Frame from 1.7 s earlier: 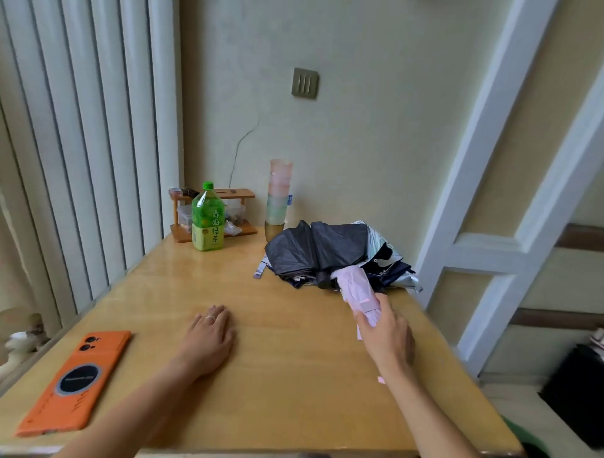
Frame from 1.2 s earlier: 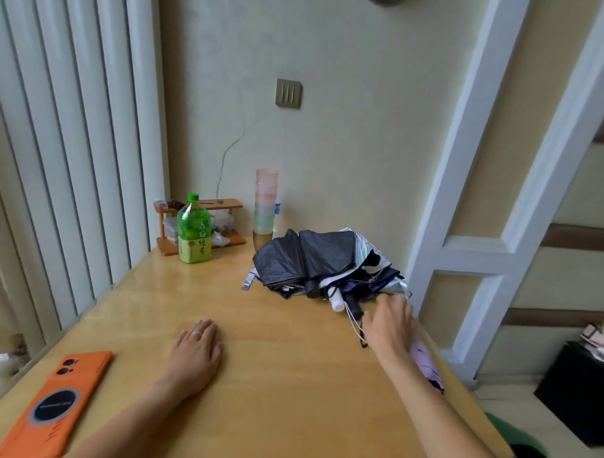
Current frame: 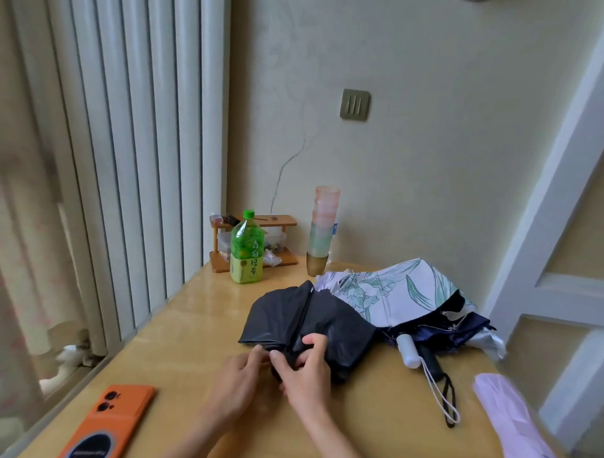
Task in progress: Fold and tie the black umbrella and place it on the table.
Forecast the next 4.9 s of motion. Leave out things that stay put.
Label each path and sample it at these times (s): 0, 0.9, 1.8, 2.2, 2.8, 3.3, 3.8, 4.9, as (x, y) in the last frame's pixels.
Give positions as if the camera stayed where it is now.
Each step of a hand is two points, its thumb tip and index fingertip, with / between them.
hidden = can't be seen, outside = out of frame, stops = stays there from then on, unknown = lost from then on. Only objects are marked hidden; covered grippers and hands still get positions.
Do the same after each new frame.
black folding umbrella: (307, 327) (301, 331) (291, 343) (280, 314) (281, 325) (279, 326) (272, 349) (275, 341)
left hand: (260, 346)/(273, 370) (289, 346)/(275, 338) (253, 381)/(270, 351) (262, 350)/(242, 316) (257, 334)/(240, 313) (258, 334)/(256, 312) (250, 353)/(264, 339) (217, 358)/(217, 362)
right hand: (271, 353)/(301, 345) (312, 336)/(305, 345) (290, 348)/(298, 319) (304, 330)/(303, 310) (318, 315)/(339, 305) (321, 317)/(318, 321) (293, 337)/(289, 343) (246, 429)/(256, 397)

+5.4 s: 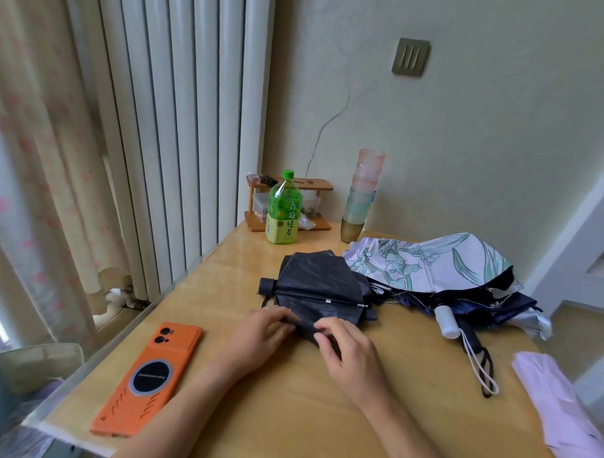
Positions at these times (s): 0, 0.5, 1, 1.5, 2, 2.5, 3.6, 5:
left hand: (292, 326)/(301, 319) (261, 323)/(277, 327) (246, 318)/(270, 314) (244, 326)/(268, 325) (272, 320)/(267, 332) (256, 331)/(271, 323) (262, 339)/(276, 341) (266, 332)/(264, 347)
right hand: (320, 334)/(319, 330) (327, 339)/(328, 344) (267, 360)/(278, 345) (290, 325)/(288, 339) (291, 317)/(282, 313) (281, 332)/(285, 332) (288, 329)/(288, 333) (290, 378)/(307, 362)

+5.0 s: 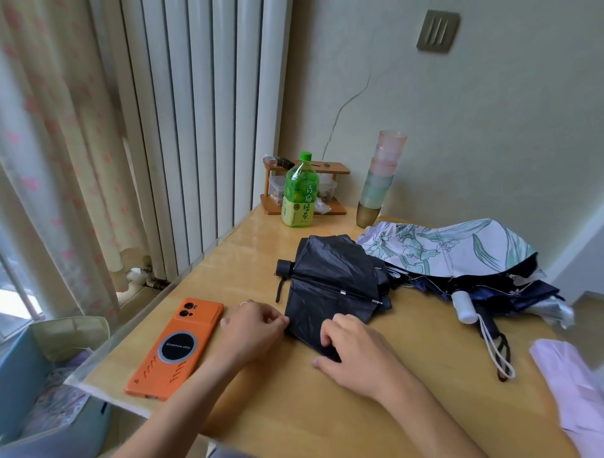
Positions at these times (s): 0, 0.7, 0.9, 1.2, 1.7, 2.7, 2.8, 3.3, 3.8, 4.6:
left hand: (284, 310)/(282, 324) (304, 299)/(312, 285) (330, 321)/(325, 288) (335, 337)/(326, 297) (342, 348)/(327, 296) (307, 300)/(313, 303) (287, 292)/(300, 305) (285, 279)/(290, 300) (298, 292)/(295, 315) (295, 303)/(310, 295)
right hand: (308, 353)/(324, 339) (349, 336)/(352, 341) (383, 314)/(378, 325) (376, 303)/(384, 312) (334, 323)/(333, 300) (353, 307)/(349, 293) (357, 325)/(353, 307) (353, 337)/(348, 320) (351, 331)/(350, 330) (300, 318)/(316, 306)

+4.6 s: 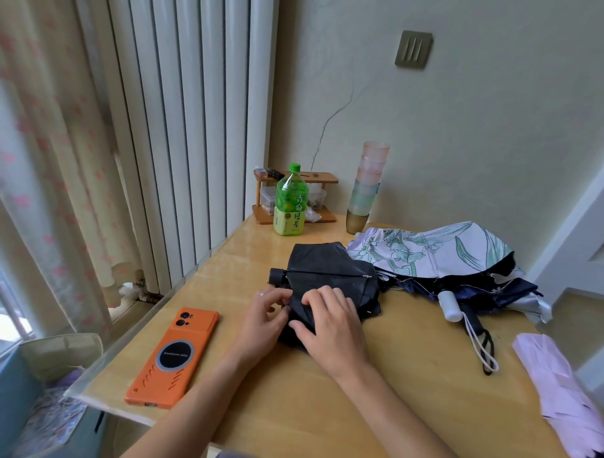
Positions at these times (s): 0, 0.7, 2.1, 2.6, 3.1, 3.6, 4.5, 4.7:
left hand: (288, 309)/(302, 300) (285, 309)/(292, 309) (286, 306)/(282, 327) (283, 315)/(276, 322) (312, 305)/(310, 280) (328, 326)/(311, 288) stops
right hand: (293, 322)/(308, 310) (298, 292)/(287, 291) (342, 352)/(332, 342) (342, 362)/(330, 358) (344, 363)/(327, 363) (356, 280)/(346, 263) (344, 269)/(362, 253) (346, 278)/(359, 260)

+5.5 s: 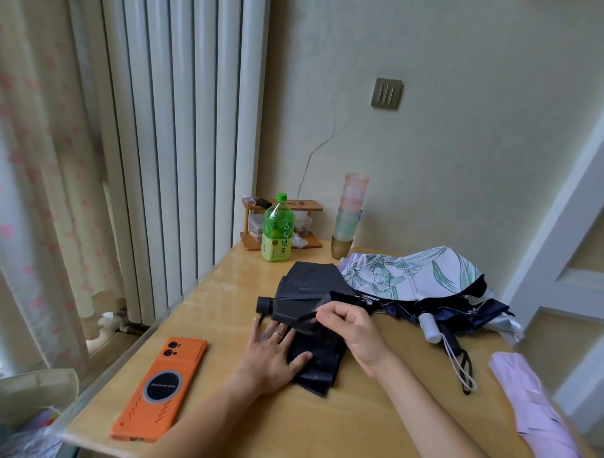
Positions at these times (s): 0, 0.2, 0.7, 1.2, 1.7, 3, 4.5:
black folding umbrella: (311, 306) (311, 308) (312, 312) (312, 314) (311, 313) (311, 316) (313, 318)
left hand: (311, 350)/(301, 316) (304, 345)/(302, 322) (275, 307)/(277, 324) (282, 326)/(279, 329) (285, 313)/(287, 313) (287, 316)/(277, 326) (267, 343)/(263, 345)
right hand: (316, 316)/(313, 319) (315, 353)/(316, 349) (323, 379)/(319, 382) (336, 352)/(339, 375) (355, 326)/(336, 352) (339, 323)/(345, 324) (320, 369)/(332, 365)

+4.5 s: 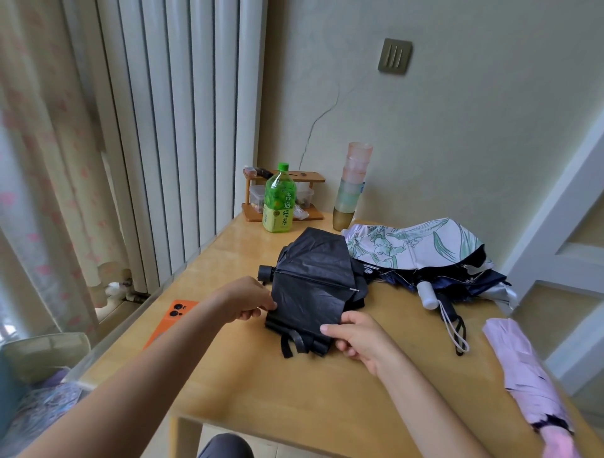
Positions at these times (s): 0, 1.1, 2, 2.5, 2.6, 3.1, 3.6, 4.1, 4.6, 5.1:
left hand: (269, 307)/(265, 308) (307, 317)/(310, 307) (300, 332)/(308, 319) (310, 324)/(308, 322) (309, 330)/(310, 324) (303, 349)/(305, 343) (274, 324)/(290, 327) (314, 322)/(312, 293) (312, 330)/(314, 296) (319, 337)/(314, 297)
right hand: (320, 330)/(331, 327) (315, 371)/(297, 378) (315, 317)/(312, 331) (316, 318)/(319, 331) (315, 318)/(316, 332) (313, 348)/(314, 345) (309, 355)/(310, 347) (311, 344)/(313, 352) (310, 330)/(327, 300) (347, 260)/(350, 253)

